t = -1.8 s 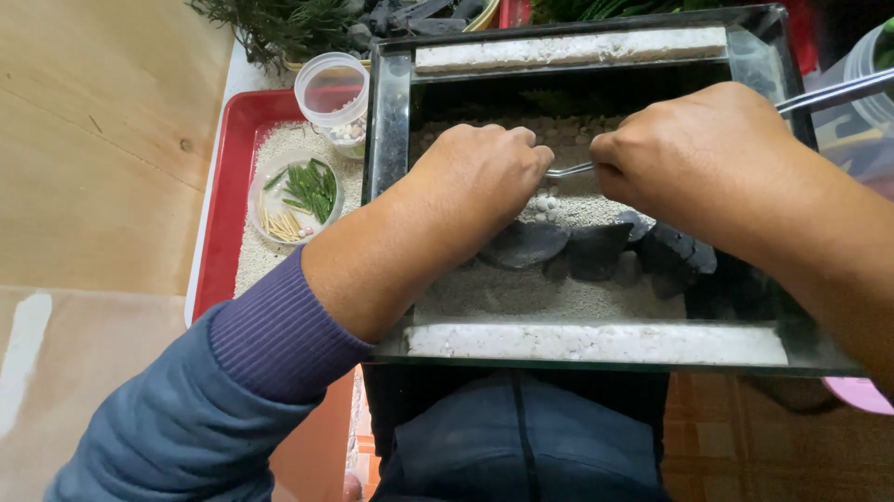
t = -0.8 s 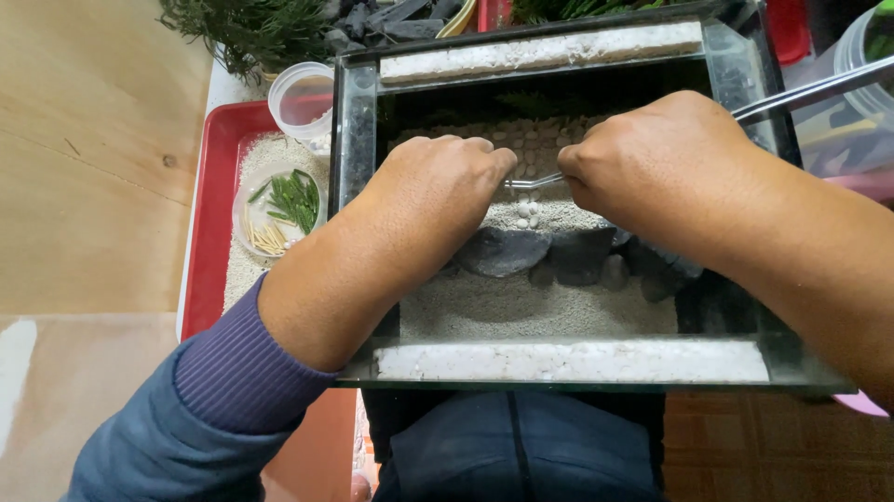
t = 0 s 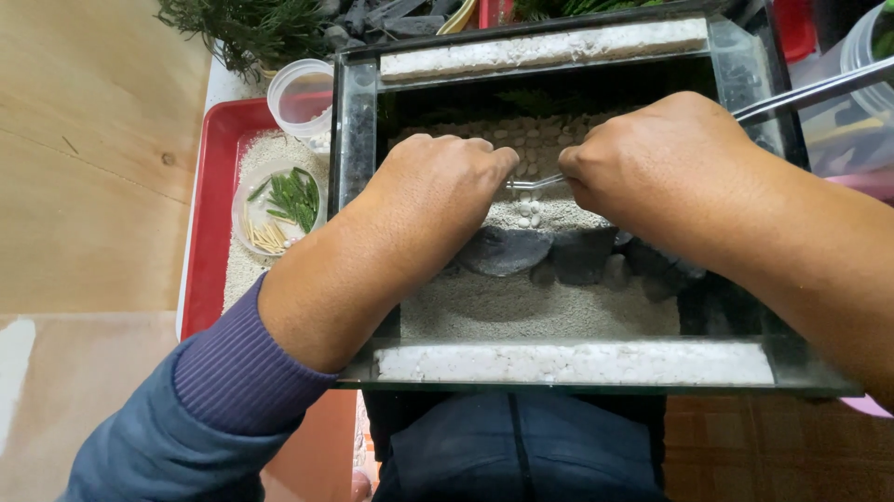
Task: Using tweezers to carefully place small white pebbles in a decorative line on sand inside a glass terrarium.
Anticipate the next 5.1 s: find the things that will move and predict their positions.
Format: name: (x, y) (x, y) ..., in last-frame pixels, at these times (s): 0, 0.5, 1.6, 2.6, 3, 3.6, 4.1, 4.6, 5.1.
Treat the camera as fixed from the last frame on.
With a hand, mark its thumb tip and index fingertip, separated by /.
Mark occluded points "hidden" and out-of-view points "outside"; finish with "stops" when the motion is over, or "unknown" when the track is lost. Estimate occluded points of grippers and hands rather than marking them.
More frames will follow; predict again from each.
long curved metal tweezers: (550, 180) (552, 181) (552, 182) (549, 183) (552, 183) (551, 182) (566, 186) (579, 155) (581, 153)
left hand: (479, 185)/(491, 180) (481, 193)/(493, 192) (473, 201)/(486, 209) (481, 196)/(488, 208) (478, 196)/(481, 213) (485, 193)/(486, 208) (485, 197)/(487, 208) (480, 196)/(482, 210) (490, 192)/(490, 206)
right hand: (601, 173)/(612, 193) (597, 173)/(615, 194) (618, 174)/(618, 197) (627, 183)/(613, 197) (620, 183)/(617, 200) (627, 181)/(618, 201) (609, 177)/(629, 201) (620, 151)/(651, 174) (611, 150)/(644, 166)

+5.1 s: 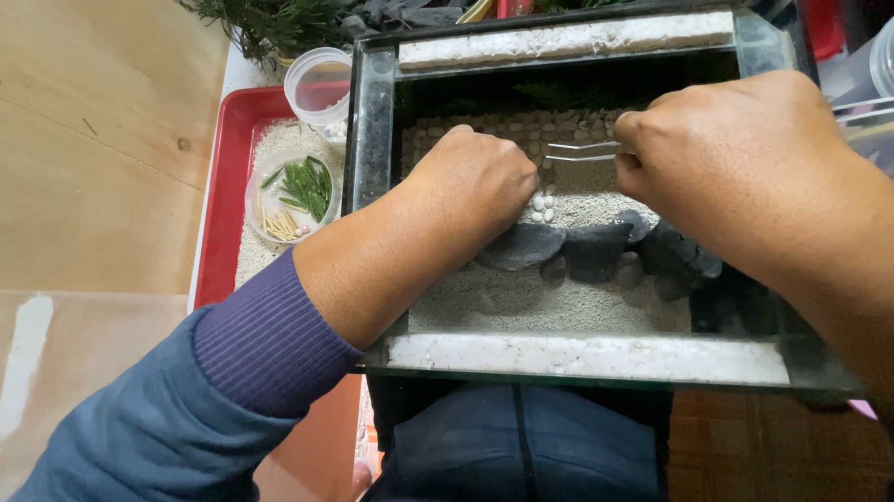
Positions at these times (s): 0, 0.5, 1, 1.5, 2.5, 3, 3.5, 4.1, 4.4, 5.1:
long curved metal tweezers: (601, 151) (602, 148) (603, 151) (602, 150) (625, 114) (619, 132) (620, 154) (618, 148) (617, 140) (582, 176)
left hand: (506, 187)/(505, 202) (484, 182)/(491, 199) (466, 224)/(495, 210) (468, 216)/(497, 210) (450, 83)/(460, 57) (433, 137)/(453, 110) (438, 143)/(455, 121) (437, 135)/(458, 104) (437, 138)/(456, 103) (427, 134)/(447, 110)
right hand: (632, 148)/(666, 165) (641, 145)/(669, 168) (643, 149)/(674, 173) (644, 151)/(676, 175) (705, 123)/(665, 91) (674, 131)/(651, 106) (674, 150)/(647, 130) (684, 160)/(648, 131) (667, 151)/(652, 125) (649, 182)/(647, 186)

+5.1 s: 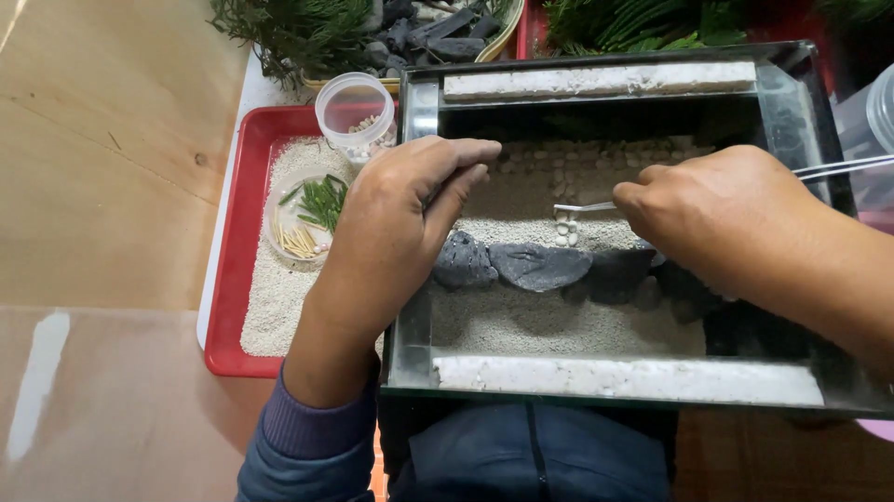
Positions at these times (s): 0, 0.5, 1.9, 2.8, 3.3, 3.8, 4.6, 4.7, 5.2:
long curved metal tweezers: (602, 206) (602, 206) (606, 204) (615, 184) (611, 186) (606, 191) (603, 187) (604, 176) (606, 199)
short wooden toothpick piece: hidden hidden hidden hidden hidden hidden (280, 202) (276, 175) (557, 200)
left hand: (481, 171)/(500, 150) (482, 173)/(499, 152) (468, 170)/(460, 169) (303, 222)/(298, 222) (321, 233)/(321, 224) (337, 232)/(324, 224) (271, 201)/(272, 197) (270, 178)/(271, 172) (502, 192)/(521, 186)
right hand: (666, 215)/(664, 218) (671, 209)/(667, 220) (653, 207)/(675, 221) (641, 176)/(675, 197) (636, 180)/(677, 205) (637, 183)/(678, 206) (638, 186)/(674, 204) (641, 173)/(664, 186) (634, 207)/(667, 210)

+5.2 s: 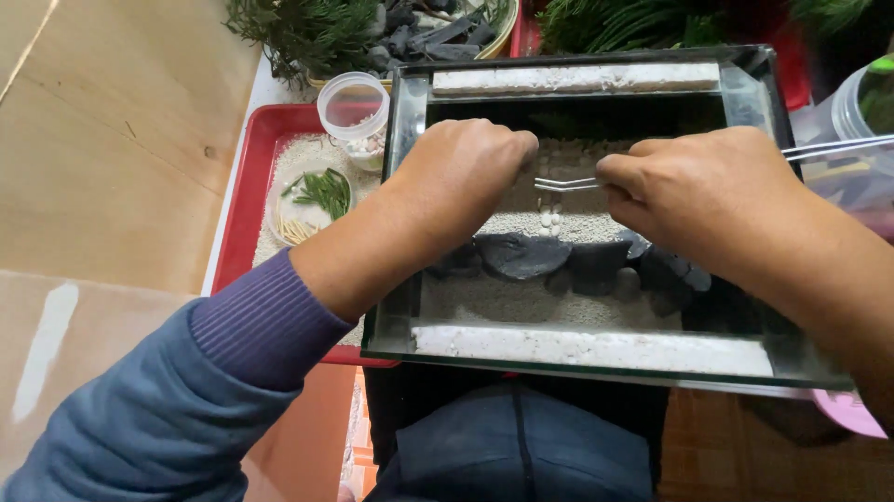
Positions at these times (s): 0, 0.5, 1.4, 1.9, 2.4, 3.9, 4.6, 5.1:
long curved metal tweezers: (584, 184) (576, 191) (577, 213) (577, 214) (576, 214) (573, 217) (599, 173) (597, 177)
short wooden toothpick piece: (538, 184) (538, 199) (541, 216) (542, 210) stops
left hand: (487, 176)/(504, 170) (512, 186)/(519, 186) (499, 225)/(515, 220) (507, 224)/(516, 223) (509, 225)/(518, 225) stops
right hand: (609, 192)/(641, 195) (608, 188)/(632, 198) (624, 228)/(635, 228) (641, 233)/(630, 229) (647, 240)/(624, 227) (634, 232)/(622, 230) (654, 195)/(655, 201) (649, 198)/(651, 207)

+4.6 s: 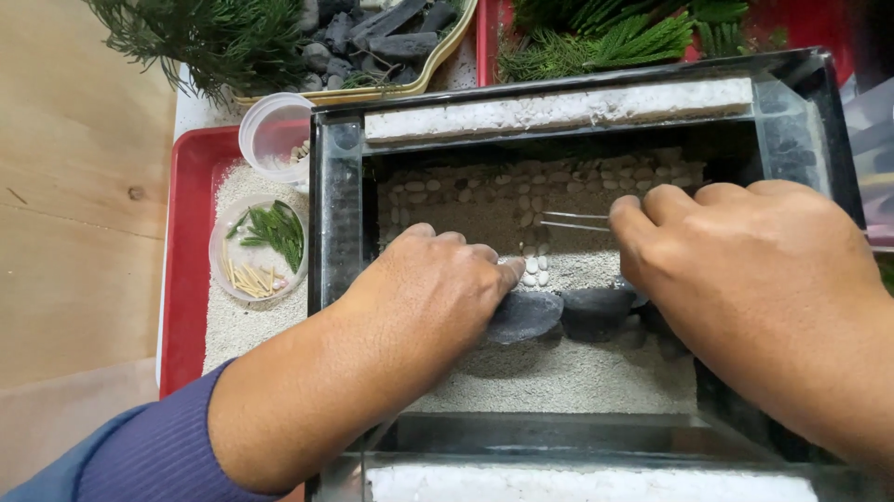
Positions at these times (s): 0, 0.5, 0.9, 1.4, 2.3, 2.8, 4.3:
long curved metal tweezers: (594, 222) (591, 226) (591, 226) (583, 256) (557, 260) (559, 261) (612, 1)
left hand: (483, 292)/(501, 288) (487, 288)/(501, 285) (486, 288)/(497, 286) (487, 283)/(494, 284) (492, 272)/(500, 271) (478, 290)/(486, 289) outside/(253, 490)
right hand: (665, 252)/(667, 262) (658, 254)/(662, 268) (661, 252)/(664, 266) (653, 283)/(651, 281) (621, 275)/(618, 276) (623, 274)/(617, 272) (642, 29)/(661, 37)

